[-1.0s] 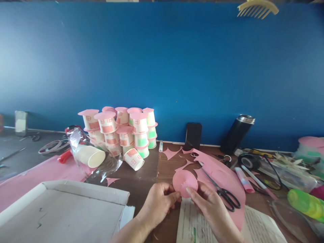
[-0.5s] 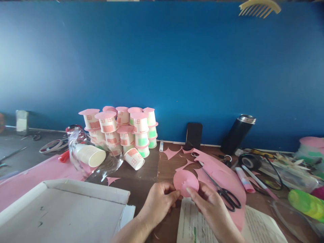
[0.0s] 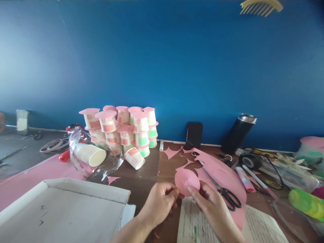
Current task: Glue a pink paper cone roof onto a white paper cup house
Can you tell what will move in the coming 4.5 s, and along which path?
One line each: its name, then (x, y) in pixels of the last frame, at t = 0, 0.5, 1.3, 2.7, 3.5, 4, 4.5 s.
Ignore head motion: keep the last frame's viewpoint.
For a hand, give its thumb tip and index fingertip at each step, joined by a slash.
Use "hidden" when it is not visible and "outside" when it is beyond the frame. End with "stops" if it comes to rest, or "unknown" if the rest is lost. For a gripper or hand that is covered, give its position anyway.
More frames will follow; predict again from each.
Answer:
pink paper cone: (187, 182) (187, 182) (185, 181) (187, 183) (186, 183) (191, 195) (191, 196)
left hand: (179, 188)/(182, 198) (181, 188)/(182, 200) (182, 188)/(182, 200) (186, 191)/(185, 201) (179, 186)/(183, 190) (171, 185)/(182, 178) (174, 176)/(179, 190)
right hand: (188, 185)/(188, 190) (188, 185)/(189, 191) (187, 186)/(189, 191) (187, 187)/(186, 194) (185, 190)/(189, 174) (198, 178)/(190, 187) (195, 184)/(199, 198)

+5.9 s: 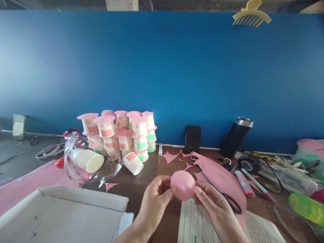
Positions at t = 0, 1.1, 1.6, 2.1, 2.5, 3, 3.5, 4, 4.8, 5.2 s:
pink paper cone: (183, 185) (185, 199) (187, 198) (179, 193) (183, 188) (183, 187) (185, 184) (185, 187) (189, 194) (189, 190)
left hand: (177, 185)/(175, 181) (186, 199)/(182, 200) (185, 196)/(187, 197) (180, 191)/(183, 191) (172, 182)/(180, 187) (179, 187)/(175, 195) (172, 182)/(176, 192) (180, 191)/(176, 195) (189, 200)/(186, 203) (191, 200)/(187, 203)
right hand: (195, 187)/(191, 187) (191, 193)/(187, 202) (192, 191)/(188, 194) (192, 189)/(188, 189) (194, 189)/(193, 193) (193, 188)/(193, 193) (196, 186)/(194, 189) (193, 188)/(188, 186) (188, 194)/(188, 204) (186, 195)/(182, 198)

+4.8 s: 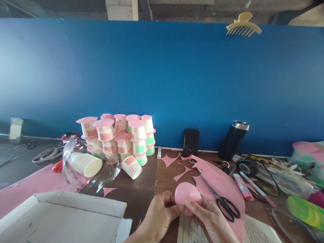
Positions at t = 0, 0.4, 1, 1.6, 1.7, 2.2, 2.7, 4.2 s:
pink paper cone: (188, 198) (187, 193) (186, 194) (182, 188) (182, 189) (182, 189) (182, 189) (195, 184)
white paper cup house: (132, 167) (132, 167) (132, 167) (132, 167) (132, 167) (132, 167) (132, 167) (138, 170)
left hand: (188, 204)/(185, 207) (189, 204)/(185, 207) (189, 205)/(187, 204) (178, 193)/(174, 198) (178, 194)/(174, 198) (175, 191)/(173, 195) (166, 183)/(166, 183) (132, 168)/(145, 165)
right hand: (187, 198)/(187, 208) (185, 199)/(180, 202) (186, 197)/(182, 203) (188, 192)/(184, 188) (188, 193)/(184, 187) (188, 194)/(186, 188) (191, 192)/(188, 185) (208, 181)/(206, 178)

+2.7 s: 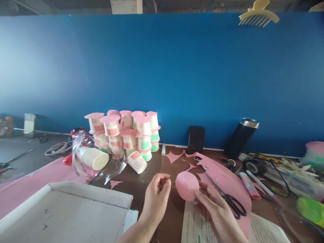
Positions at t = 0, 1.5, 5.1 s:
pink paper cone: (187, 186) (199, 180) (188, 179)
white paper cup house: (137, 162) (143, 166) (173, 181)
left hand: (171, 179)/(171, 179) (138, 163)/(150, 161) (176, 183)/(168, 169)
right hand: (196, 188)/(193, 182) (213, 179)/(211, 175) unknown

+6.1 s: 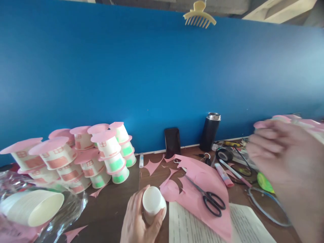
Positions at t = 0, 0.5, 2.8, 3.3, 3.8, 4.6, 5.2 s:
white paper cup house: (154, 205) (154, 204) (158, 204) (159, 212) stops
pink glue stick: (224, 175) (221, 170) hidden hidden (180, 202) (179, 195) (179, 195)
left hand: (159, 207)/(148, 189) (158, 205)/(148, 188) (158, 213)/(152, 191) (159, 224)/(157, 205) (162, 222)/(157, 204) (160, 225)/(157, 198) (161, 226)/(155, 194)
right hand: (268, 120)/(249, 130) (218, 167)/(223, 172) unknown

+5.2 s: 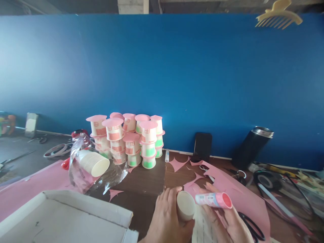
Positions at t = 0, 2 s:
right hand: (206, 208)/(204, 189) (213, 197)/(209, 198)

